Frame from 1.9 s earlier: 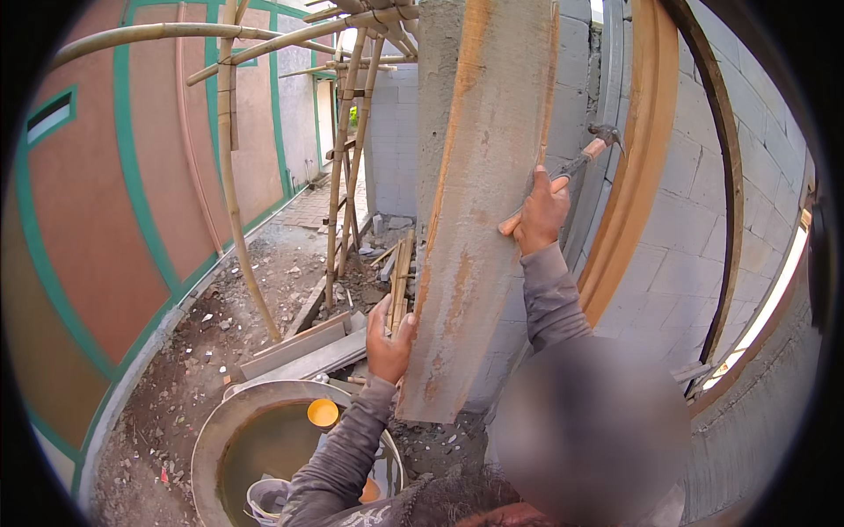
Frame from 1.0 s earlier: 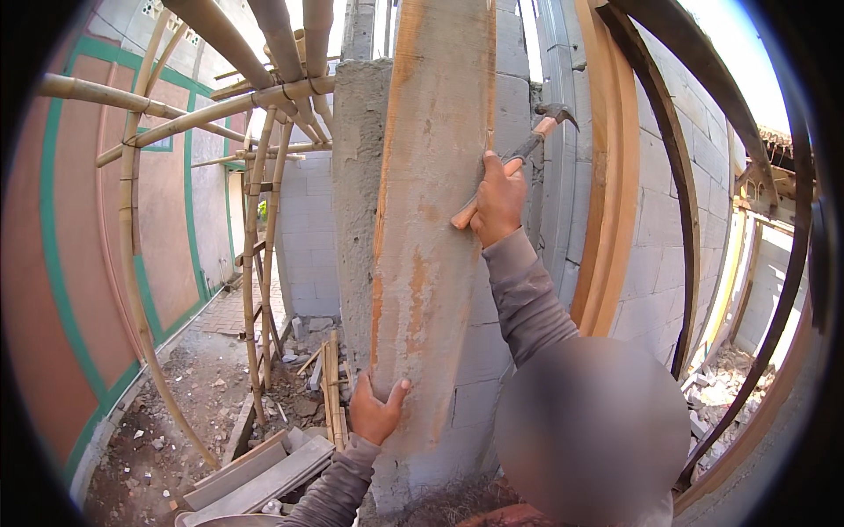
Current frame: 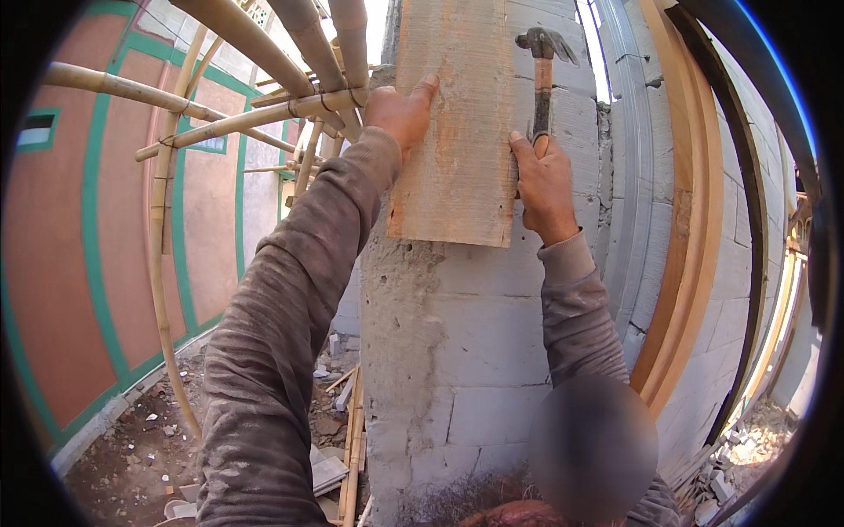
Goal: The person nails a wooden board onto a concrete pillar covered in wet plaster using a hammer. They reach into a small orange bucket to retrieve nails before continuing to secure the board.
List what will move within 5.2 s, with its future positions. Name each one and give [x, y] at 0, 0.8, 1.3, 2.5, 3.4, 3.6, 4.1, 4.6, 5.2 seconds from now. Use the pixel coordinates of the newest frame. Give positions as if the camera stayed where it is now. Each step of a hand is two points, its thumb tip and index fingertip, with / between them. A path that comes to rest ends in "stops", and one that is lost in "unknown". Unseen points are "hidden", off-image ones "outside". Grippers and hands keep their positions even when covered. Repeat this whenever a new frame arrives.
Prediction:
wooden board: [455, 112] [457, 49] [429, 29] [424, 41] [430, 50] [429, 44] [423, 47] [427, 58] [434, 69]
claw hammer with orange and black handle: [542, 108] [528, 11] outside [449, 8] [460, 13] [458, 13] [448, 13] [445, 26] [470, 17]
left hand: [430, 79]/[408, 96] [420, 53]/[406, 62] [385, 40]/[378, 51] [379, 52]/[380, 65] [388, 58]/[388, 65] [383, 58]/[386, 64] [375, 57]/[374, 66] [387, 58]/[384, 67] [393, 57]/[386, 65]
right hand: [517, 138]/[524, 161] [509, 38]/[518, 46] [475, 26]/[478, 30] [467, 41]/[472, 38] [475, 53]/[484, 50] [473, 52]/[479, 50] [462, 44]/[469, 49] [470, 50]/[481, 51] [471, 40]/[489, 44]

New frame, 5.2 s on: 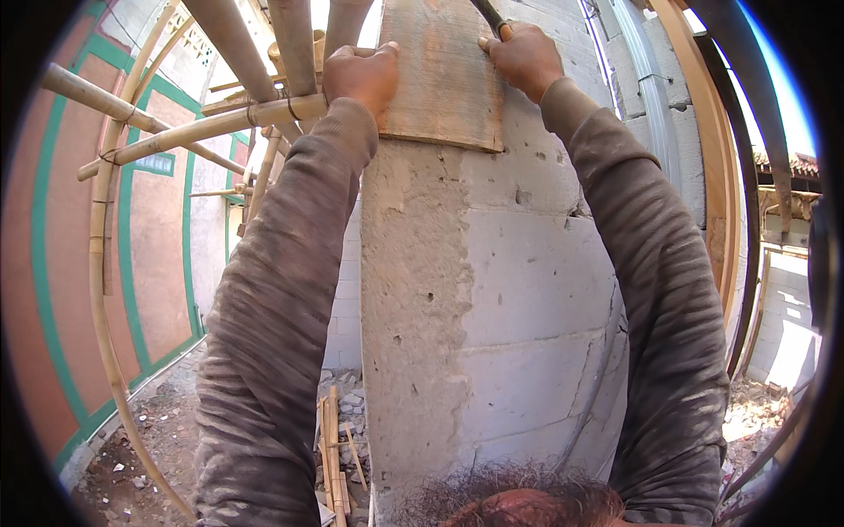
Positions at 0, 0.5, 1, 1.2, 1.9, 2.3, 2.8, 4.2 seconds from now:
wooden board: [439, 69] [439, 69] [437, 74] [437, 77] [436, 79] [437, 77] [448, 69] [467, 85]
claw hammer with orange and black handle: [488, 13] [491, 14] [493, 20] [494, 23] [492, 23] [494, 22] [500, 7] [511, 28]
left hand: [392, 48]/[379, 59] [395, 45]/[387, 59] [391, 41]/[368, 61] [391, 43]/[369, 63] [389, 45]/[379, 56] [388, 48]/[378, 60] [394, 43]/[373, 54] [438, 65]/[437, 53]

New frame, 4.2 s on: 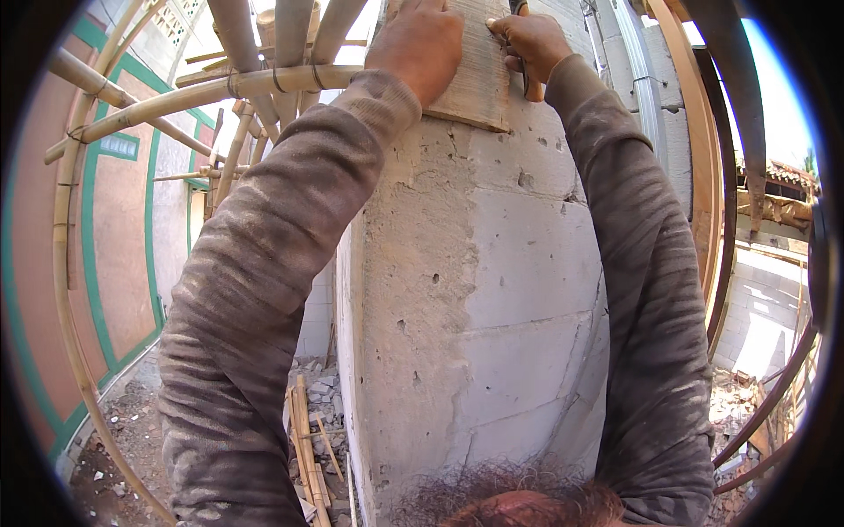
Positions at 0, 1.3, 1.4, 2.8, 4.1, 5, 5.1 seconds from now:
wooden board: [472, 66] [486, 94] [491, 94] [464, 91] [467, 103] [464, 97] [463, 84]
claw hammer with orange and black handle: [521, 16] [573, 75] [574, 72] [631, 93] [589, 85] [693, 177] [696, 186]
small dark nail: hidden [547, 91] [548, 90] [511, 58] [510, 67] [510, 78] [510, 78]
left hand: [449, 41]/[448, 30] [490, 62]/[485, 57] [491, 63]/[486, 57] [493, 82]/[472, 67] [487, 82]/[469, 69] [482, 96]/[476, 66] [467, 98]/[460, 40]
right hand: [487, 21]/[496, 33] [536, 82]/[530, 92] [536, 79]/[529, 88] [639, 116]/[616, 141] [605, 108]/[605, 142] [655, 57]/[659, 110] [648, 60]/[656, 116]

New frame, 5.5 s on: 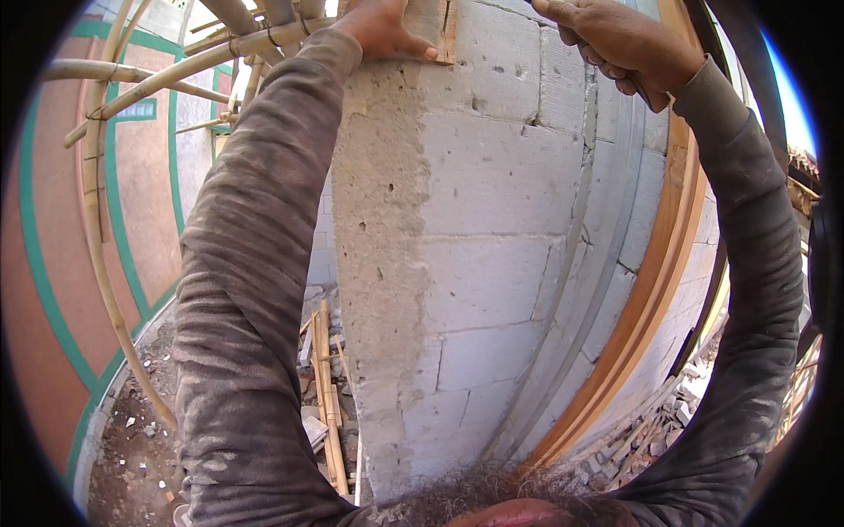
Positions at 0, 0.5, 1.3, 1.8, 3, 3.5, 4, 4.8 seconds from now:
claw hammer with orange and black handle: [638, 84] [616, 56] [520, 22] [547, 30] [490, 394] outside outside hidden
right hand: outside/[581, 41] outside/[583, 8] [535, 36]/[569, 76] [528, 48]/[537, 84] [493, 416]/[496, 427] outside outside unknown

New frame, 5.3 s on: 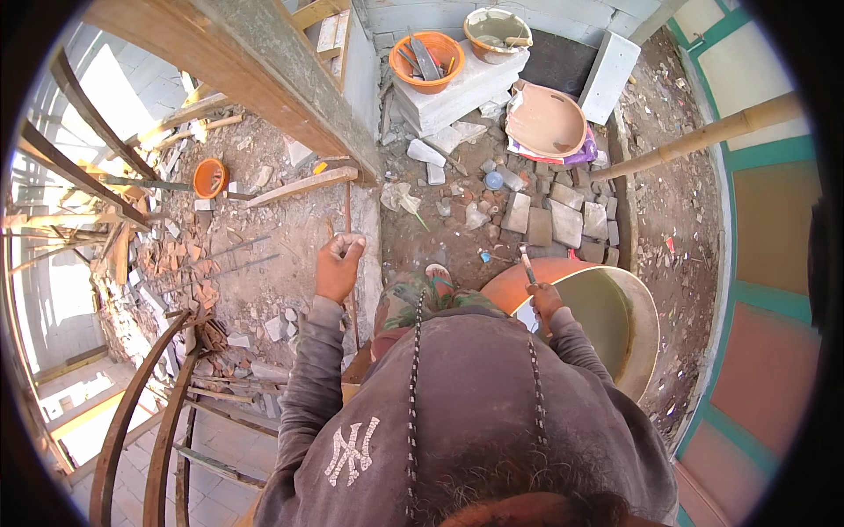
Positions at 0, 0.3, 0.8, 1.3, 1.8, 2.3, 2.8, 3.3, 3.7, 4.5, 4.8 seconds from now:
claw hammer with orange and black handle: [530, 273] [543, 311] [539, 312] [500, 292] [478, 282] [436, 296] [397, 309] [362, 320] [380, 460] outside outside
left hand: [360, 242]/[360, 241] [414, 127]/[415, 125] [428, 86]/[421, 88] [436, 82]/[430, 87] [461, 108]/[457, 106] [481, 160]/[481, 154] [493, 164]/[495, 157] [570, 230]/[575, 231] [550, 450]/[554, 452] unknown
right hand: [528, 285]/[529, 294] [533, 327]/[534, 334] [526, 338]/[530, 336] [488, 296]/[481, 308] [466, 280]/[453, 294] [412, 297]/[399, 311] [368, 330]/[359, 331] [357, 310]/[347, 298] [373, 439]/[373, 431] outside outside

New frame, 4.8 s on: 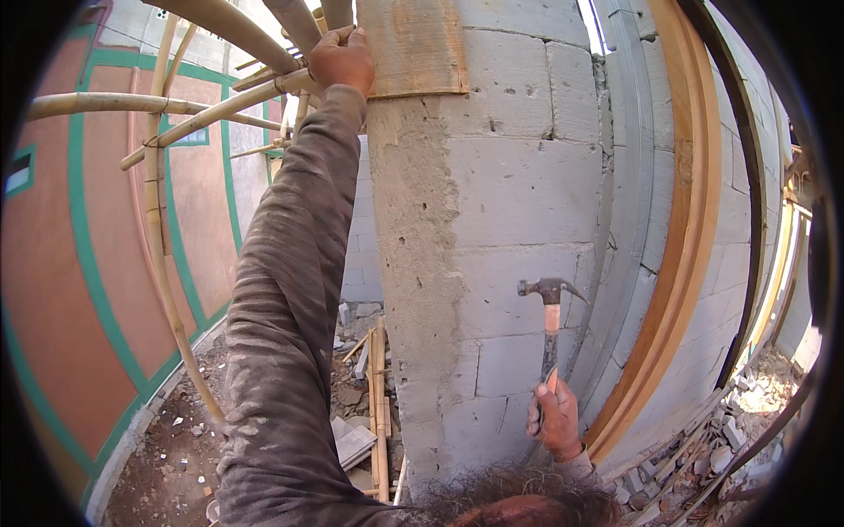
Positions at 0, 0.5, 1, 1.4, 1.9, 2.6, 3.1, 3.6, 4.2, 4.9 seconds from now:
wooden board: [413, 46] [413, 46] [413, 46] [413, 46] [410, 32] [413, 39] [415, 33] [413, 34] [411, 56] [413, 72]
claw hammer with orange and black handle: [550, 349] [525, 151] [505, 123] [499, 71] [474, 3] [491, 8] [498, 6] [498, 6] [496, 25] [445, 89]
right hand: [542, 384]/[537, 393] [523, 178]/[510, 200] [503, 159]/[503, 182] [491, 111]/[495, 132] [460, 46]/[470, 54] [454, 50]/[461, 53] [456, 53]/[462, 58] [457, 51]/[461, 58] [460, 51]/[464, 56] [465, 124]/[485, 128]

